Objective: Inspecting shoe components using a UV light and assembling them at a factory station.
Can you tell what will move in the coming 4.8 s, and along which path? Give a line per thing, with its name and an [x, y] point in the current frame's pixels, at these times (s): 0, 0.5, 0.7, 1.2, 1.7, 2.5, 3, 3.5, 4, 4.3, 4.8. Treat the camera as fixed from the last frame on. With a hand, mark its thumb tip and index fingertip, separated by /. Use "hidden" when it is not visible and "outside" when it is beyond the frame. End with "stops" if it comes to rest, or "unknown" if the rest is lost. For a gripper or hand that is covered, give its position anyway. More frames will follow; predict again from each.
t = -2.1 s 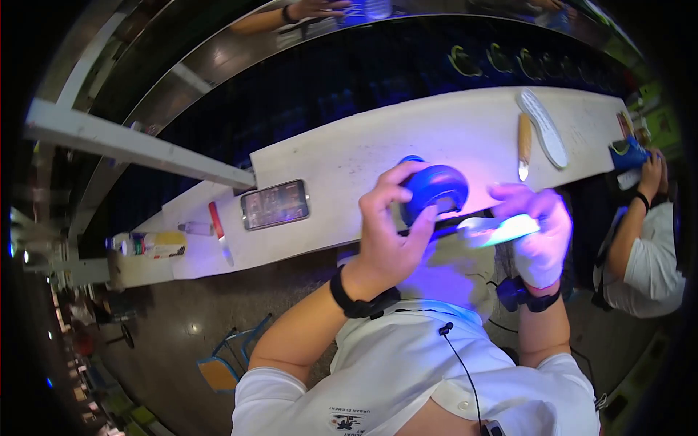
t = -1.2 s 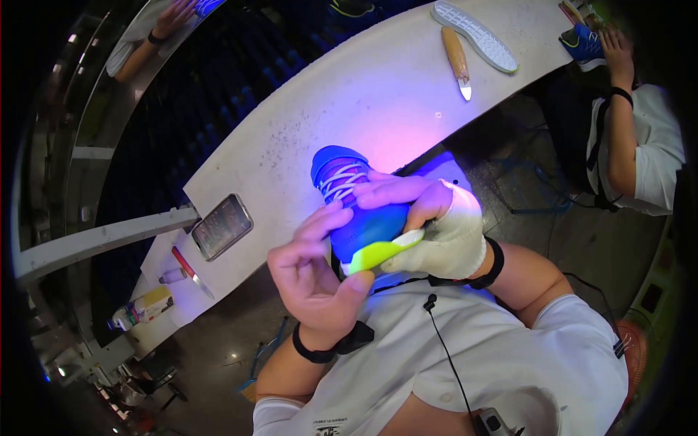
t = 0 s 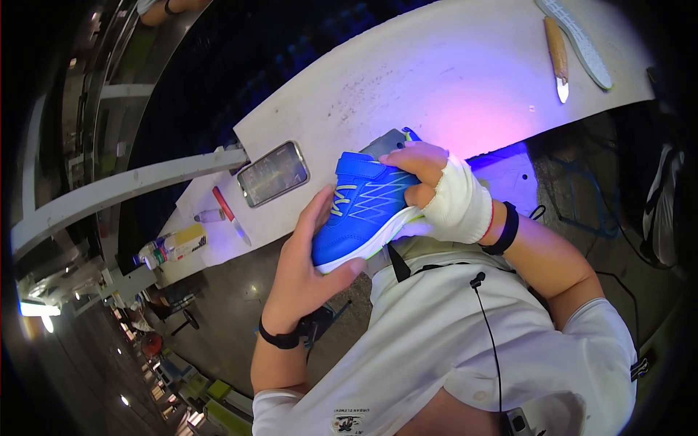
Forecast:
blue shoe upper: [365, 205] [382, 193] [458, 157] [466, 165] [492, 162] [419, 115] [407, 133] [383, 107] [505, 116] [484, 212] [388, 190]
white and green sole: [371, 244] [397, 241] [490, 211] [501, 228] [521, 215] [490, 119] [461, 103] [492, 96] [521, 91] [513, 221] [425, 207]
left hand: [370, 260]/[337, 198] [383, 253]/[349, 179] [452, 229]/[447, 168] [484, 228]/[459, 211] [491, 215]/[471, 194] [437, 167]/[425, 74] [430, 182]/[391, 100] [423, 129]/[370, 98] [509, 163]/[463, 82] [455, 214]/[472, 153] [387, 237]/[354, 198]
right hand: [405, 201]/[408, 186] [419, 214]/[434, 184] [478, 255]/[508, 160] [478, 272]/[498, 192] [523, 240]/[545, 194] [547, 91]/[507, 101] [424, 106]/[413, 67] [360, 40]/[354, 47] [528, 71]/[476, 36] [502, 255]/[495, 147] [452, 209]/[440, 141]

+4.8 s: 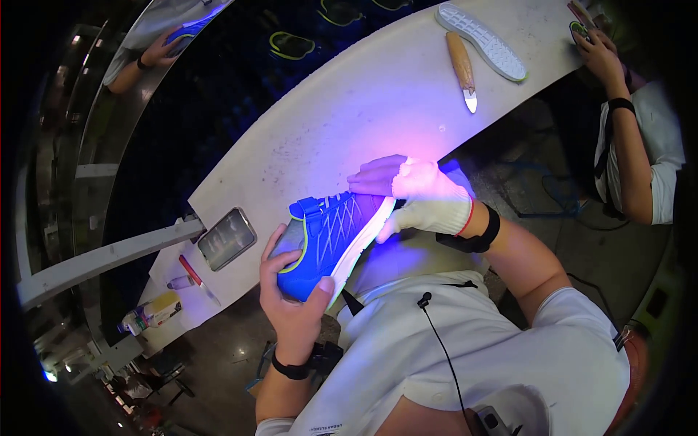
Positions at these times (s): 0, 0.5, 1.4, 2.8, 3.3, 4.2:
blue shoe upper: [325, 238] [470, 160] [493, 172] hidden hidden hidden
white and green sole: [360, 246] [476, 206] [478, 209] hidden hidden hidden
blue shoe upper: [291, 45] [291, 45] [291, 45] [291, 45] [291, 45] [304, 170]
left hand: [330, 278]/[296, 250] [461, 204]/[444, 126] [465, 222]/[461, 144] [334, 267]/[269, 220] [300, 204]/[266, 182] [281, 157]/[303, 145]
right hand: [388, 242]/[366, 184] [504, 216]/[502, 111] [510, 204]/[514, 155] [445, 64]/[427, 56] [155, 41]/[165, 4] unknown

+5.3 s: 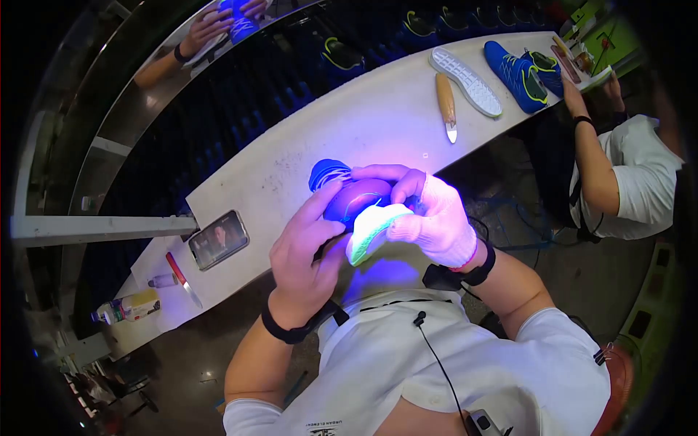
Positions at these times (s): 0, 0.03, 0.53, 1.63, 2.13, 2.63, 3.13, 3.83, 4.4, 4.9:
blue shoe upper: [349, 194] [350, 195] [345, 218] [295, 240] [297, 241] [361, 202] [400, 174] [355, 157] [293, 180] [333, 143]
white and green sole: [374, 229] [373, 229] [368, 258] [301, 273] [319, 267] [398, 235] [427, 196] [369, 184] [333, 139] [352, 121]
left hand: [348, 233]/[329, 219] [348, 240]/[331, 224] [363, 283]/[324, 261] [299, 300]/[276, 261] [306, 293]/[276, 239] [378, 250]/[359, 233] [403, 216]/[395, 193] [326, 230]/[308, 170] [317, 201]/[289, 163] [363, 174]/[310, 146]
right hand: [388, 237]/[391, 210] [387, 238]/[391, 212] [373, 274]/[393, 240] [330, 239]/[321, 225] [331, 256]/[337, 240] [389, 273]/[382, 206] [441, 203]/[437, 164] [401, 157]/[399, 160] [344, 80]/[329, 100] [329, 110]/[322, 122]

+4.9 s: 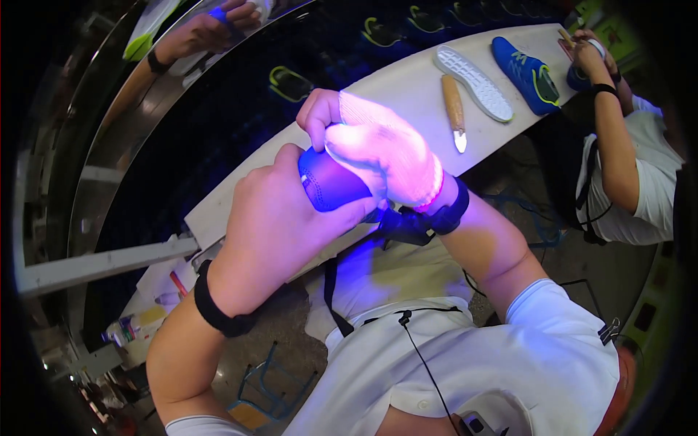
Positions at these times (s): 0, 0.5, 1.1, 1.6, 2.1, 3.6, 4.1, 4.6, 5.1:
blue shoe upper: [333, 182] [351, 243] hidden [320, 105] [316, 220] [367, 204] [312, 265] [326, 247] [331, 234]
white and green sole: [354, 166] [382, 275] hidden hidden [334, 251] [380, 216] [335, 296] [348, 264] [356, 257]
wooden-handled knife: [454, 111] [454, 111] [454, 111] [454, 111] [453, 85] [326, 182] [354, 203] [388, 162] [446, 123]
left hand: [368, 203]/[307, 172] [338, 304]/[332, 209] [269, 335]/[213, 277] [291, 298]/[249, 261] [322, 260]/[268, 229] [333, 284]/[300, 252] [340, 289]/[315, 257] [336, 290]/[305, 260] [348, 286]/[310, 251]
right hand: [326, 138]/[319, 148] [385, 294]/[372, 208] unknown

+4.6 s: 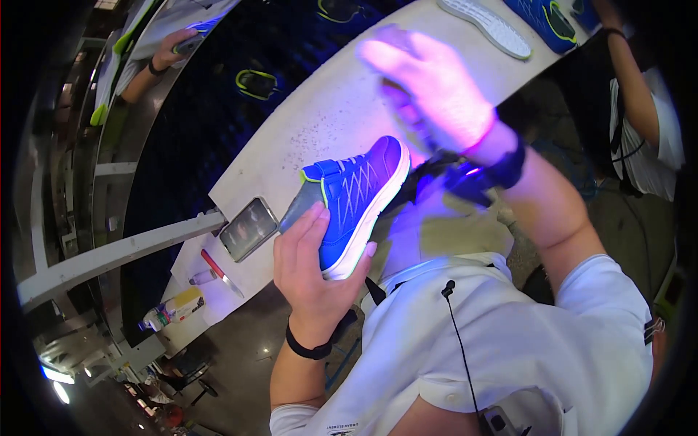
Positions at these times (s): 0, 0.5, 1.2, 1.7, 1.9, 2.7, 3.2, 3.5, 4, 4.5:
blue shoe upper: [256, 83] [256, 83] [256, 83] [256, 83] [256, 83] [273, 72] [223, 94] [324, 188] [340, 158] [339, 159]
white and green sole: [112, 45] [112, 45] [112, 45] [96, 108] outside outside [133, 2] [272, 79] [444, 231] hidden
wooden-handled knife: [401, 98] [466, 62] stops
right hand: [366, 61]/[384, 71] [415, 195]/[382, 139] unknown

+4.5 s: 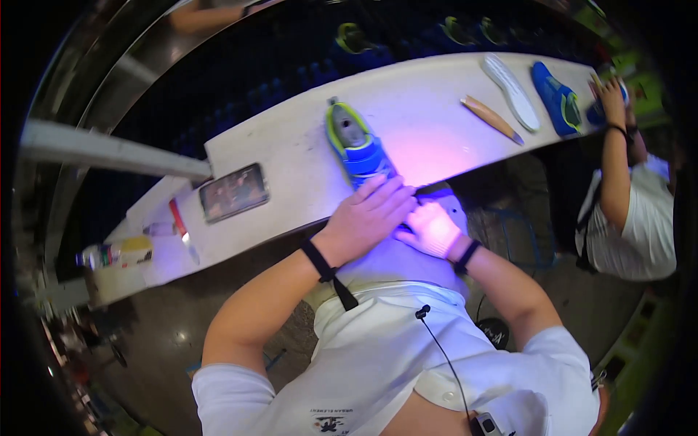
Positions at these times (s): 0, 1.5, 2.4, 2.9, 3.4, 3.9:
blue shoe upper: [361, 153] [356, 167] [354, 162] [352, 156] [378, 155] [433, 148]
white and green sole: hidden hidden [447, 178] [425, 144] [465, 143] [428, 190]
left hand: [392, 218]/[410, 199] [376, 227]/[390, 213] [369, 217]/[388, 195] [372, 213]/[383, 191] [388, 170]/[358, 138] [385, 200]/[375, 185]
right hand: [399, 238]/[406, 216] [337, 194]/[329, 187] [450, 185]/[448, 166] [441, 196]/[443, 176] [479, 146]/[484, 134] [439, 195]/[442, 179]

